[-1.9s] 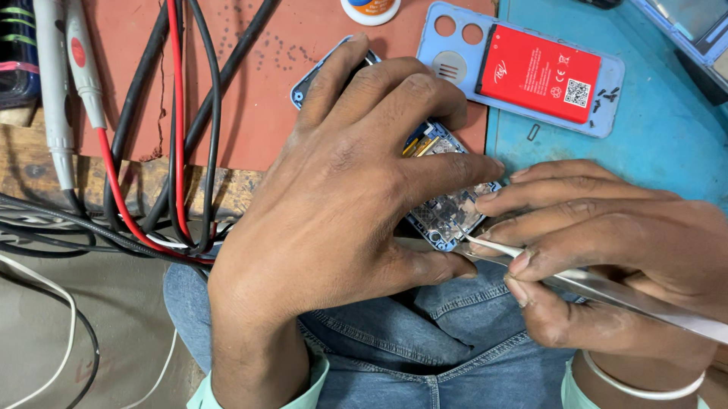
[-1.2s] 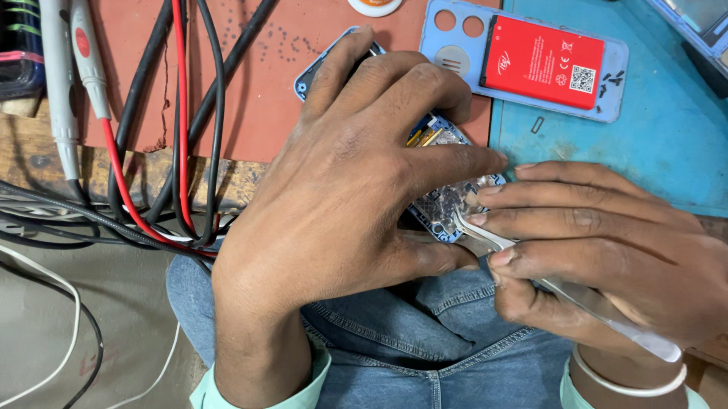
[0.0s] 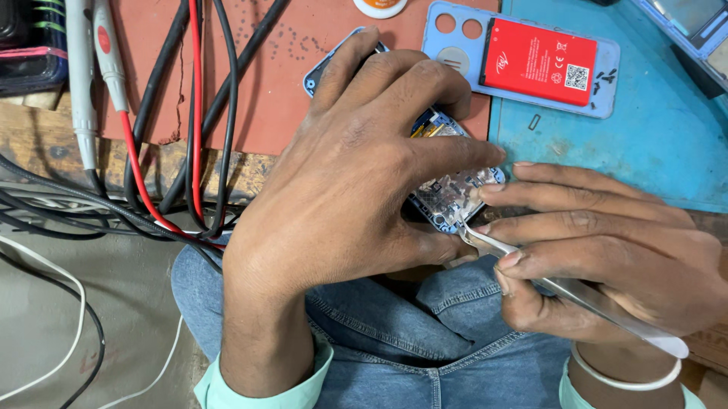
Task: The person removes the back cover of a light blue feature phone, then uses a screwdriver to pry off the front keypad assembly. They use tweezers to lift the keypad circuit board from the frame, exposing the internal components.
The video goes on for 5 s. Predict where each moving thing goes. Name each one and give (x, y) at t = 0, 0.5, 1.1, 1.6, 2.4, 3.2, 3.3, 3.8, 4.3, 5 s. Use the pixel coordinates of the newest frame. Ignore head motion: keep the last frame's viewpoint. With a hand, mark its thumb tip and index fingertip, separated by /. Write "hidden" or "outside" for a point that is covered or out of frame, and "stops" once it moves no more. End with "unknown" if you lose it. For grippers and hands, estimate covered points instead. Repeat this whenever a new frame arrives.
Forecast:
curved metal tweezers: (572, 290) (572, 290) (563, 291) (558, 286) (584, 271) (623, 215) (570, 210) (540, 192) (571, 168) hidden
silver and white keypad dome sheet: (455, 186) (455, 186) (455, 186) (456, 185) (458, 175) (457, 166) (452, 165) (447, 155) (471, 140) (695, 42)
left hand: (459, 254)/(485, 165) (465, 243)/(487, 164) (454, 251)/(489, 163) (461, 251)/(493, 161) (459, 260)/(489, 163) (444, 202)/(433, 190) (442, 202)/(438, 190) (470, 241)/(494, 82) (470, 240)/(489, 72) (469, 247)/(488, 43)
right hand: (503, 269)/(521, 256) (501, 267)/(517, 254) (491, 259)/(506, 251) (482, 244)/(515, 232) (507, 251)/(503, 223) (504, 235)/(558, 197) (480, 210)/(529, 196) (472, 180)/(510, 180) (498, 141)/(544, 141) (667, 100)/(699, 99)

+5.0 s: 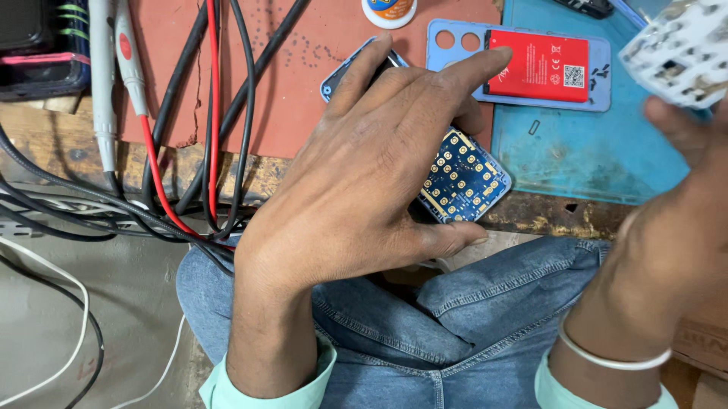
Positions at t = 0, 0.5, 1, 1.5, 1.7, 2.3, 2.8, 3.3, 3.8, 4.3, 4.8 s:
light blue feature phone body: (415, 132) (419, 136) (423, 133) (440, 24) (418, 10) (361, 116) (337, 76) (362, 65) (386, 82) (382, 75) (364, 71)
curved metal tweezers: hidden hidden (534, 192) (625, 160) outside (637, 53) outside outside (600, 31) outside (512, 128)
silver and white keypad dome sheet: (680, 55) outside outside stops
red phone battery: (537, 66) (537, 66) (537, 66) (537, 66) (537, 66) (540, 65) (607, 34) (657, 90) (430, 96) (365, 133) (363, 116)
left hand: (471, 247)/(491, 53) (490, 254)/outside (276, 52)/outside (428, 68)/(435, 0) (399, 53)/outside (409, 94)/outside (278, 12)/(368, 7) (258, 4)/outside (308, 4)/(430, 44) (297, 23)/(376, 13) (270, 12)/outside
right hand: (655, 107)/(684, 107) (648, 132)/(713, 121) (426, 202)/(526, 168) (485, 179)/(589, 143) outside/(701, 109) (486, 88)/(602, 57) (598, 89)/(704, 21) (700, 85)/(686, 63) (467, 85)/(530, 15) (363, 122)/(407, 34) (394, 108)/(406, 53)

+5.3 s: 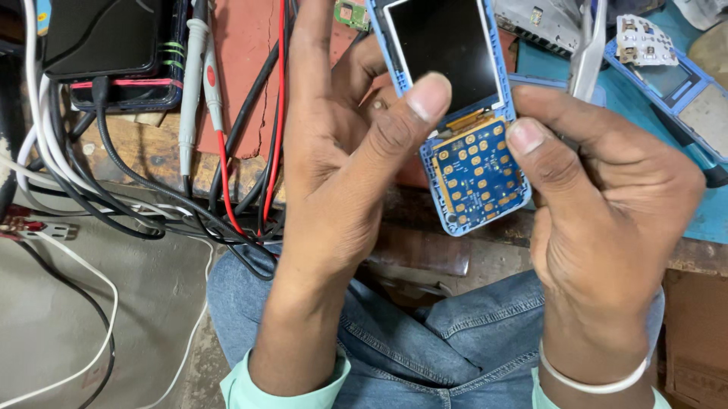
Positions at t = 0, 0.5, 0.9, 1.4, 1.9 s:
light blue feature phone body: (455, 102) (473, 88) (466, 71) (449, 67) (450, 87)
curved metal tweezers: (589, 57) (663, 76) (672, 174) (630, 185) (573, 221)
left hand: (424, 106)/outside (445, 143)/(457, 94) (423, 111)/(454, 64) (427, 110)/(443, 46) (460, 132)/(449, 106)
right hand: (520, 125)/(536, 95) (598, 146)/(586, 115) (656, 217)/(644, 139) (590, 220)/(624, 182) (548, 217)/(586, 205)

